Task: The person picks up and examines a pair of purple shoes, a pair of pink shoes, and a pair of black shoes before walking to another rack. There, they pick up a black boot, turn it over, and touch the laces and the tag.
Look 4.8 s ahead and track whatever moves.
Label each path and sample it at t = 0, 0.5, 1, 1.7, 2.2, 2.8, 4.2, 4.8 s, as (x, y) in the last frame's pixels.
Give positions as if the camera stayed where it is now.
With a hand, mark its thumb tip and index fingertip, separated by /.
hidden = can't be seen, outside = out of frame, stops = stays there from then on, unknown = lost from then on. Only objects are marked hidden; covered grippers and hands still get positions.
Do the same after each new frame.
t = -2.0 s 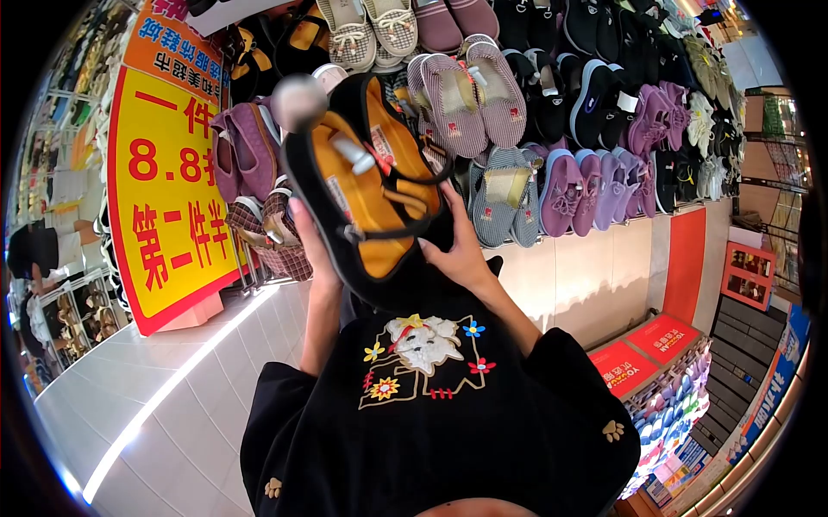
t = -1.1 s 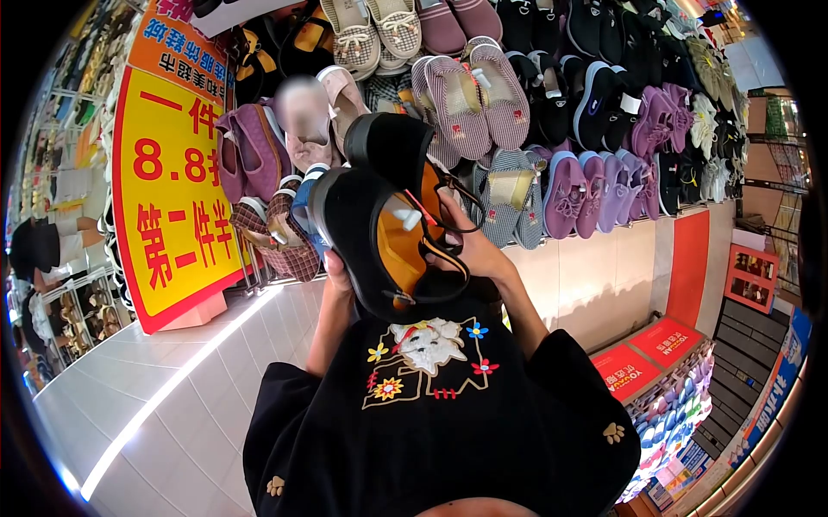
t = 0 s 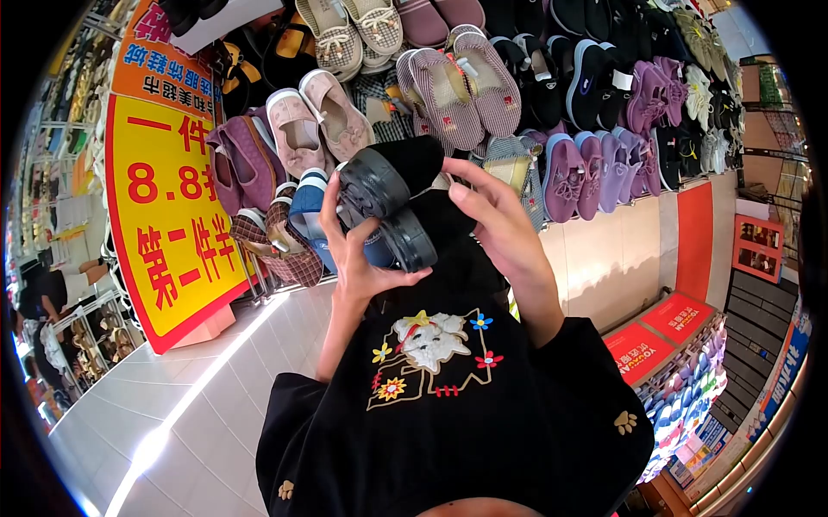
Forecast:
pair of black Mary Jane shoes with orange insoles: (401, 204) (442, 199) (438, 236) (429, 222) (410, 195) (419, 192) (422, 206) (426, 202)
left hand: (431, 264)/(379, 214) (362, 207)/(360, 189) (408, 206)/(407, 218) (383, 187)/(400, 205) (358, 161)/(374, 168) (408, 196)/(377, 150) (394, 177)/(384, 153) (375, 166)/(376, 150)
right hand: (454, 187)/(435, 163) (449, 189)/(448, 186) (434, 217)/(429, 215) (427, 187)/(419, 186) (422, 189)/(428, 146) (422, 192)/(434, 140) (429, 176)/(432, 145) (462, 151)/(447, 143)

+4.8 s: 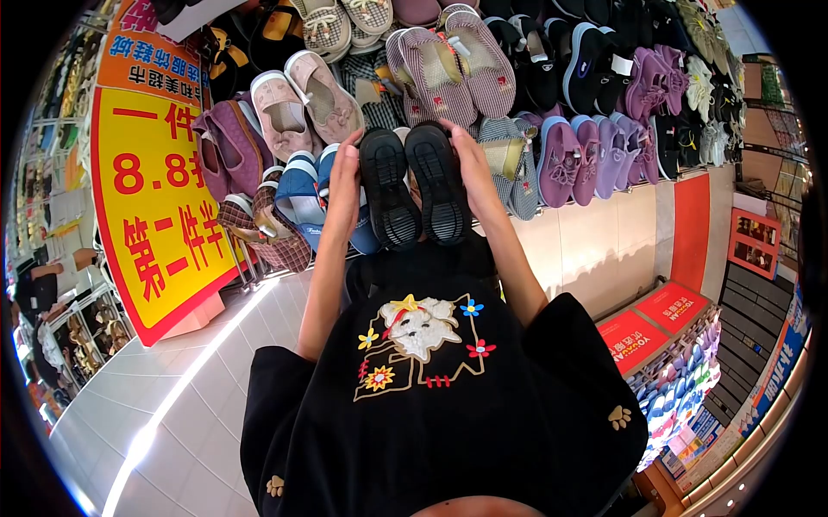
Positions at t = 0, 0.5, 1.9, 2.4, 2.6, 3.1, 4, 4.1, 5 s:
pair of black Mary Jane shoes with orange insoles: (414, 185) (415, 234) (364, 185) (378, 204) (377, 201) (380, 211) (382, 199) stops
left hand: (360, 147)/(363, 131) (393, 189)/(395, 172) (347, 215)/(369, 205) (369, 226)/(387, 215) (360, 210)/(379, 199) (359, 222)/(384, 213) (338, 196)/(367, 189) (337, 196)/(366, 189) (286, 218)/(337, 185)
right hand: (451, 131)/(437, 123) (415, 198)/(413, 195) (460, 193)/(465, 174) (424, 174)/(438, 125) (427, 170)/(438, 125) (423, 176)/(429, 134) (439, 157)/(423, 153) (441, 159)/(420, 156) (423, 179)/(418, 150)

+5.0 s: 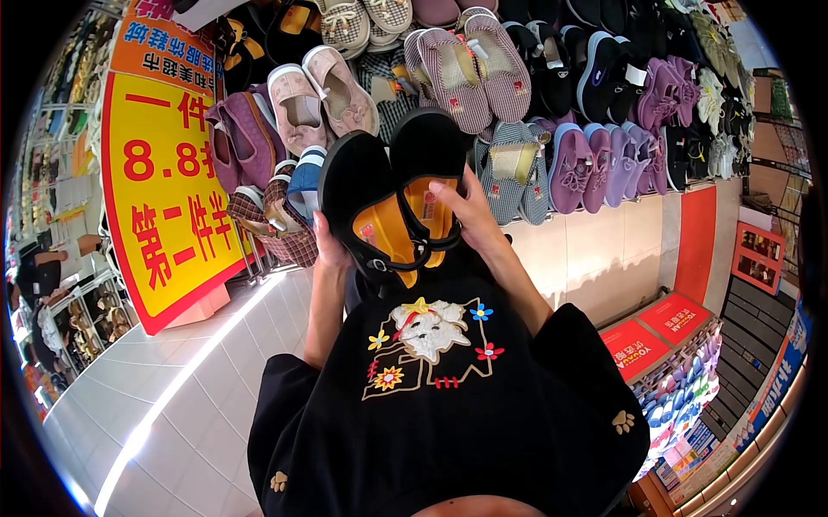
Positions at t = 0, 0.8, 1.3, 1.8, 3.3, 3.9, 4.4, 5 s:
pair of black Mary Jane shoes with orange insoles: (393, 200) (403, 194) (405, 192) (412, 200) (425, 185) (422, 180) (396, 181) (399, 179)
left hand: (299, 212)/(351, 181) (361, 167)/(381, 163) (363, 161)/(381, 162) (377, 161)/(380, 154) (413, 228)/(391, 194) (418, 234)/(381, 193) (350, 209)/(373, 198) (355, 213)/(381, 202)
right hand: (440, 180)/(435, 150) (426, 171)/(418, 167) (440, 164)/(430, 163) (407, 178)/(404, 179) (449, 168)/(436, 166) (458, 173)/(444, 178) (464, 171)/(452, 170) (413, 242)/(417, 216)

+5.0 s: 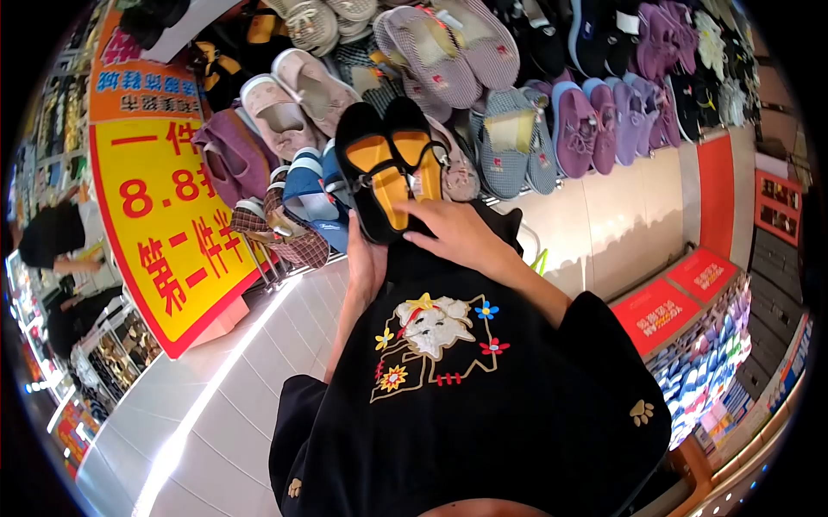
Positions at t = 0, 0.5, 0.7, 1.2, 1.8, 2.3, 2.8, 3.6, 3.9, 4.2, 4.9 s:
pair of black Mary Jane shoes with orange insoles: (391, 168) (383, 168) (389, 186) (320, 197) (304, 167) (177, 95) (205, 57) stops
left hand: (350, 210)/(376, 194) (353, 197)/(380, 178) (368, 188)/(402, 181) (307, 167)/(344, 146) (258, 204)/(282, 171) (167, 127)/(175, 96) (205, 118)/(220, 93) (391, 218)/(396, 188) (482, 244)/(490, 220) (616, 284)/(625, 269) (641, 268)/(643, 259)
right hand: (411, 232)/(411, 205) (394, 209)/(402, 186) (379, 218)/(387, 195) (419, 210)/(405, 209) (362, 84)/(324, 89) (435, 168)/(430, 162) (424, 196)/(419, 190) (416, 247)/(419, 227) (512, 229)/(508, 217) (560, 280)/(556, 278) (556, 289)/(552, 284)

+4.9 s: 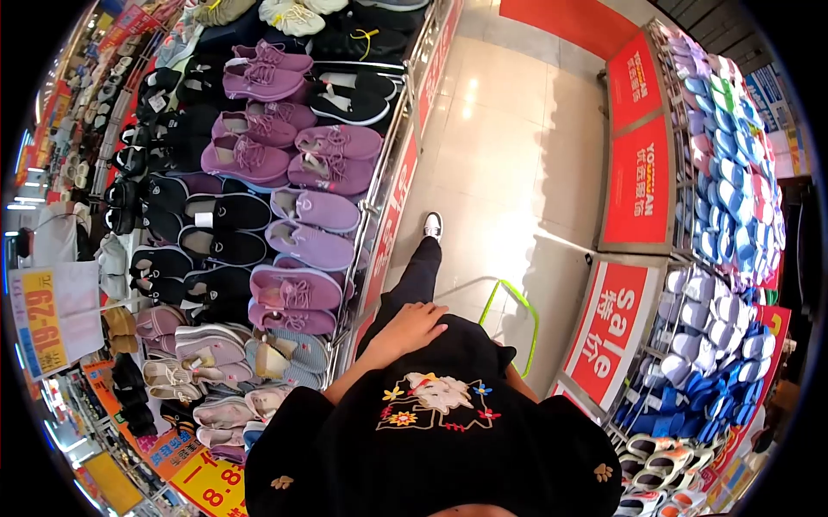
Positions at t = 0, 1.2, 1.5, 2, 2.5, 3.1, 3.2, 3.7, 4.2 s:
left hand: (443, 325)/(445, 307) (387, 93)/(387, 89) (412, 70)/(413, 72) (452, 93)/(451, 98) (455, 128)/(457, 136) (468, 47)/(468, 52) (468, 43)/(468, 48) (455, 65)/(457, 70) outside
right hand: (488, 337)/(484, 334) (557, 220)/(554, 223) (547, 169)/(543, 172) (552, 136)/(548, 139) (549, 87)/(547, 90) (532, 35)/(531, 34) (532, 30)/(532, 29) (532, 25)/(543, 31) (523, 4)/(527, 6)

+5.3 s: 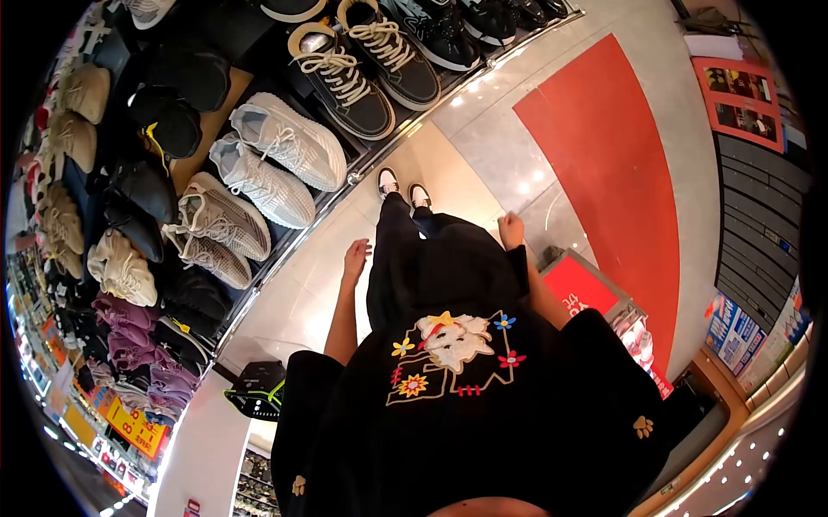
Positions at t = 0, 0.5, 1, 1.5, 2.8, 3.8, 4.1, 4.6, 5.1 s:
black boot with beige laces and sole: (392, 57) (392, 57) (392, 57) (392, 57) (392, 57) (392, 57) (392, 57) (382, 46) (417, 34)
left hand: (363, 242)/(369, 240) (350, 228)/(355, 227) (391, 216)/(394, 216) (426, 221)/(427, 222) (408, 206)/(411, 204) (395, 181)/(400, 181) (392, 199)/(395, 200) (407, 216)/(413, 214) (399, 210)/(401, 207)
right hand: (500, 216)/(505, 224) (513, 198)/(517, 208) (523, 191)/(528, 197) (539, 148)/(546, 151) (515, 154)/(522, 158) (432, 76)/(428, 58) (393, 68)/(406, 25) (373, 68)/(394, 24) (412, 39)/(421, 20)

